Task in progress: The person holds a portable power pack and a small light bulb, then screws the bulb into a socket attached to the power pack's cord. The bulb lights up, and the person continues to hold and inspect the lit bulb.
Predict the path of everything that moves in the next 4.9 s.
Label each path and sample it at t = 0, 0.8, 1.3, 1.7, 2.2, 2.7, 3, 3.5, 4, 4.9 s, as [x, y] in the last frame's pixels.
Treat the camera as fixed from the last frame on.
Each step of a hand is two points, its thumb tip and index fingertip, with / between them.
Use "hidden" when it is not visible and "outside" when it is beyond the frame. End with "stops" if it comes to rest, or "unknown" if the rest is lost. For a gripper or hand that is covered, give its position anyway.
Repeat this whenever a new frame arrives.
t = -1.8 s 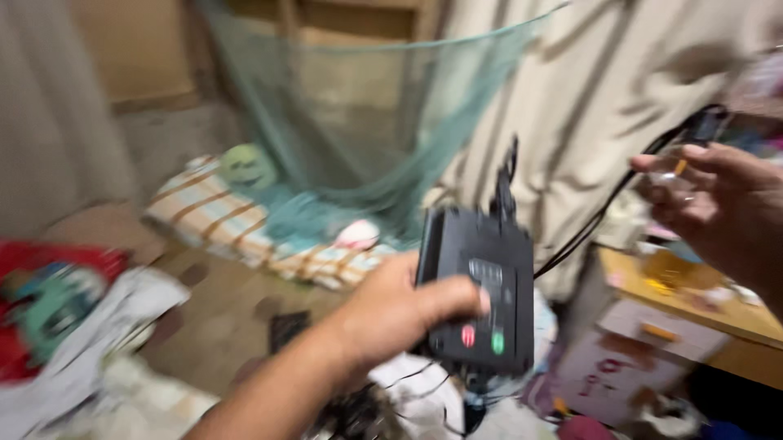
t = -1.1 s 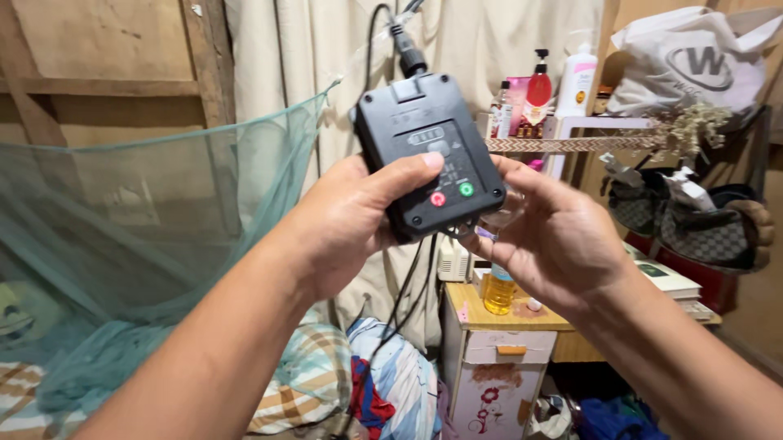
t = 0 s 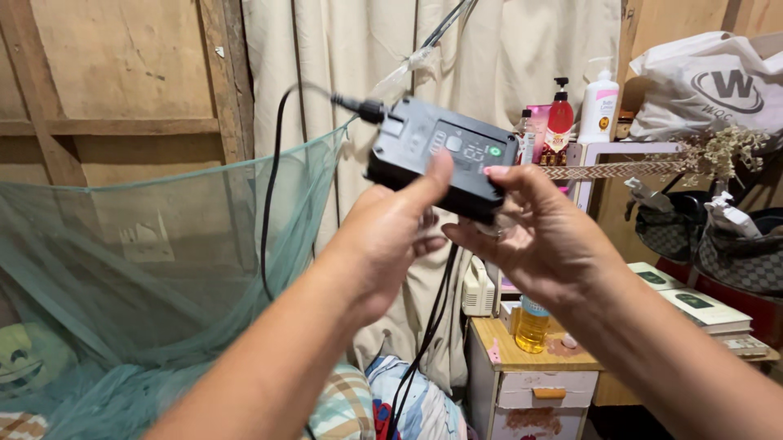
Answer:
black power pack: [443, 156] [479, 170] [450, 143] [437, 143] [500, 208] [452, 186] [448, 179] [513, 158] [519, 170] [520, 157]
black cord with socket: [438, 306] [456, 286] [454, 260] [526, 164] [517, 122] [373, 270] [374, 274] [456, 220] [436, 142] [455, 101]
clear globe bulb with orange filament: [492, 225] [514, 211] [526, 203] [524, 209] hidden hidden hidden [431, 251] [430, 186] [451, 149]
clear bulb with silver screw base: hidden [402, 240] [364, 189] [339, 191] [385, 232] [356, 198] [360, 204] [351, 208] [352, 176] [375, 138]
left hand: [443, 157]/[455, 181] [453, 168]/[441, 213] [426, 146]/[411, 165] [394, 138]/[390, 166] [446, 186]/[434, 219] [419, 164]/[392, 192] [418, 164]/[399, 188] [407, 185]/[381, 206] [403, 133]/[393, 166] [417, 76]/[424, 108]
right hand: [494, 176]/[489, 188] [532, 151]/[514, 157] [524, 179]/[504, 168] [529, 184]/[501, 135] [519, 149]/[503, 103] [530, 168]/[508, 179] [489, 206]/[493, 155] [527, 184]/[512, 182] [531, 204]/[542, 177] [531, 194]/[552, 159]

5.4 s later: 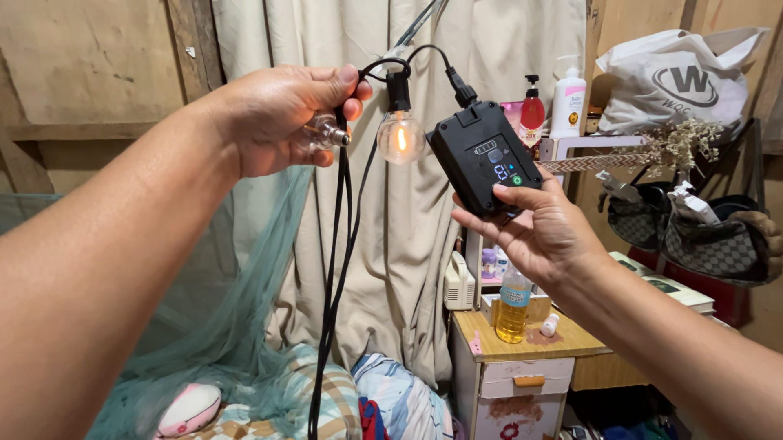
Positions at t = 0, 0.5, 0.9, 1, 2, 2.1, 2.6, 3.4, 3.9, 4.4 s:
black power pack: [485, 158] [487, 162] [485, 164] [485, 164] [504, 167] [504, 168] [450, 224] [374, 380] [459, 233] [445, 227]
black cord with socket: [398, 92] [408, 94] [416, 87] [420, 89] [452, 101] [453, 102] [443, 122] [418, 196] [415, 152] [342, 175]
clear globe bulb with orange filament: [400, 138] [413, 140] [422, 136] [426, 137] [454, 151] [454, 152] [441, 171] [421, 242] [413, 185] hidden
clear bulb with silver screw base: [323, 132] [331, 136] [338, 132] [341, 132] [370, 141] [370, 142] [357, 159] [331, 232] [359, 184] hidden
left hand: [355, 68]/[365, 99] [363, 71]/[369, 105] [373, 66]/[380, 99] [377, 66]/[383, 99] [412, 78]/[418, 106] [411, 79]/[418, 107] [397, 98]/[404, 123] [365, 167]/[387, 191] [378, 139]/[388, 154] [382, 108]/[382, 117]
right hand: [498, 190]/[510, 157] [494, 189]/[510, 159] [491, 193]/[508, 165] [491, 193]/[507, 166] [508, 196]/[521, 164] [508, 194]/[518, 161] [471, 227]/[469, 222] [399, 372]/[398, 372] [482, 240]/[477, 242] [462, 235]/[459, 237]

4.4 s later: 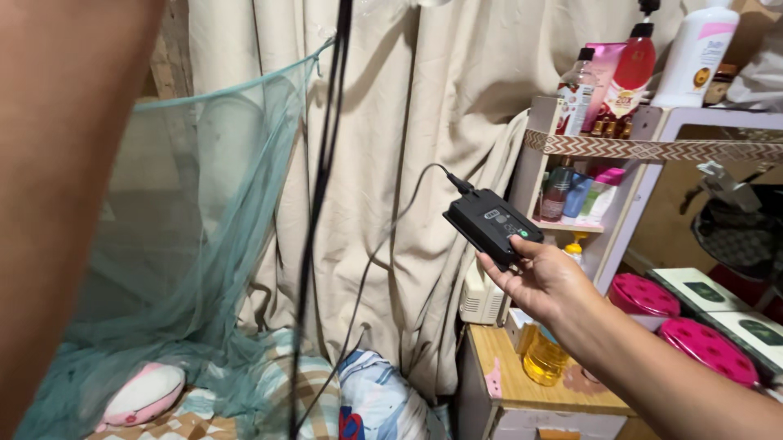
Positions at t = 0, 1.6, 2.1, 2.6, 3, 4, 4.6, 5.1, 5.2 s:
black power pack: [493, 227] [536, 401] [524, 393] [507, 384] [496, 355] stops
black cord with socket: [328, 134] hidden hidden hidden [523, 137] [522, 154] [553, 156] [540, 153] [537, 158]
clear globe bulb with orange filament: hidden hidden hidden hidden [505, 162] [510, 176] [542, 183] [535, 178] [532, 182]
clear bulb with silver screw base: hidden hidden hidden hidden [466, 139] [560, 170] [540, 355] [529, 385] [525, 385]
right hand: [515, 239]/[509, 239] [554, 409]/[554, 417] [540, 415]/[542, 418] [532, 378]/[534, 380] [551, 202]/[551, 214] [576, 186]/[572, 182] [559, 353]/[556, 352] [543, 390]/[543, 388] [540, 388]/[538, 386]

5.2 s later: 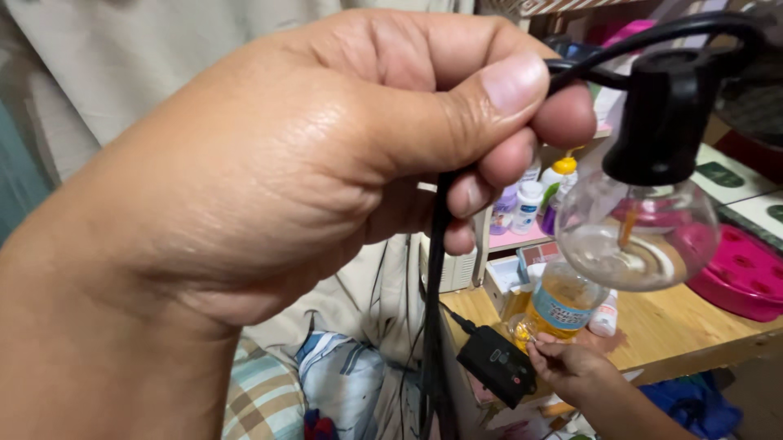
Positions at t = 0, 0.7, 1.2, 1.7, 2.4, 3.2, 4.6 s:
black cord with socket: [661, 116] [592, 138] [592, 189] outside hidden hidden hidden
clear globe bulb with orange filament: [636, 230] [571, 226] [569, 275] [601, 161] hidden hidden hidden
clear bulb with silver screw base: [522, 332] [531, 312] [522, 331] [502, 378] stops
left hand: [536, 70]/[550, 137] [498, 103]/[505, 146] [505, 142]/[516, 203] outside/[526, 9] unknown
right hand: [542, 342]/[539, 337] [527, 348]/[518, 342] [533, 257]/[510, 264] [716, 61]/[610, 87] unknown

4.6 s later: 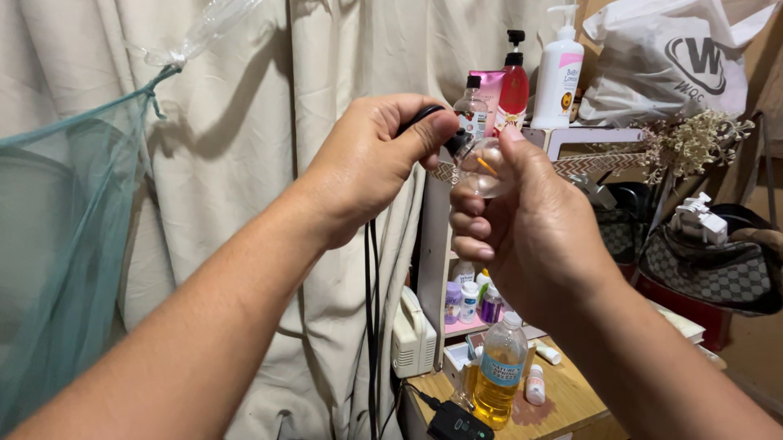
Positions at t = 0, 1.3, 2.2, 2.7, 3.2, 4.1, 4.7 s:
black cord with socket: [455, 139] [402, 159] [426, 148] [422, 151] [413, 159] [413, 161] [406, 165]
clear globe bulb with orange filament: [487, 167] [443, 179] [447, 200] [432, 214] [424, 219] [431, 222] [430, 227]
left hand: [456, 118]/[465, 139] [385, 146]/[404, 158] [418, 129]/[416, 134] [411, 132]/[410, 138] [400, 141]/[398, 148] [396, 143]/[394, 147] [388, 147]/[387, 153]
right hand: [508, 129]/[477, 167] [480, 159]/[441, 180] [492, 186]/[452, 197] [465, 206]/[429, 205] [442, 230]/[427, 213] [441, 234]/[431, 201] [463, 221]/[427, 211]

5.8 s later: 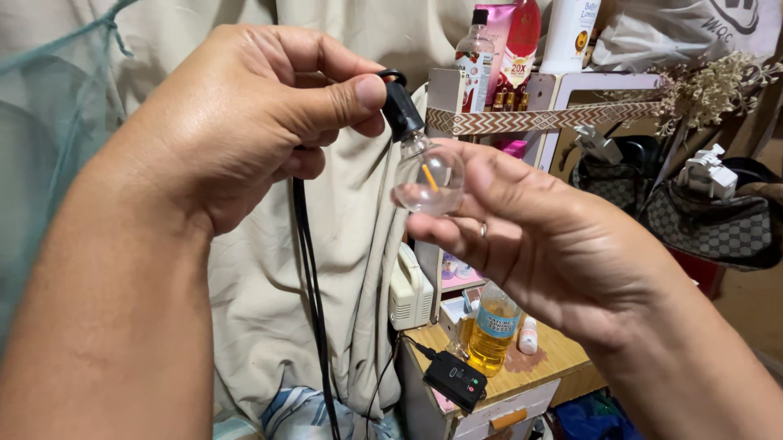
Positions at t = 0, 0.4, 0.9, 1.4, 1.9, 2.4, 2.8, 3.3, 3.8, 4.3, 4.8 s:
black cord with socket: [401, 109] [402, 112] [401, 114] [406, 119] [399, 118] [401, 120] [400, 120] [404, 136] [394, 138] [397, 135] [404, 135]
clear globe bulb with orange filament: [429, 178] [435, 179] [423, 186] [432, 187] [425, 186] [434, 183] [439, 182] [440, 192] [433, 196] [442, 191] [444, 196]
left hand: [377, 88]/[379, 94] [380, 89]/[382, 98] [384, 91]/[386, 98] [385, 98]/[387, 103] [381, 97]/[385, 104] [379, 102]/[383, 105] [376, 103]/[378, 105] [384, 122]/[381, 121] [372, 124]/[368, 123] [373, 119]/[371, 120] [378, 120]/[374, 120]
right hand: [474, 173]/[433, 152] [466, 185]/[433, 171] [474, 175]/[429, 164] [456, 194]/[435, 172] [480, 169]/[427, 162] [463, 176]/[428, 170] [469, 182]/[441, 167] [444, 217]/[450, 167] [469, 182]/[434, 164] [469, 195]/[447, 175] [477, 202]/[446, 182]

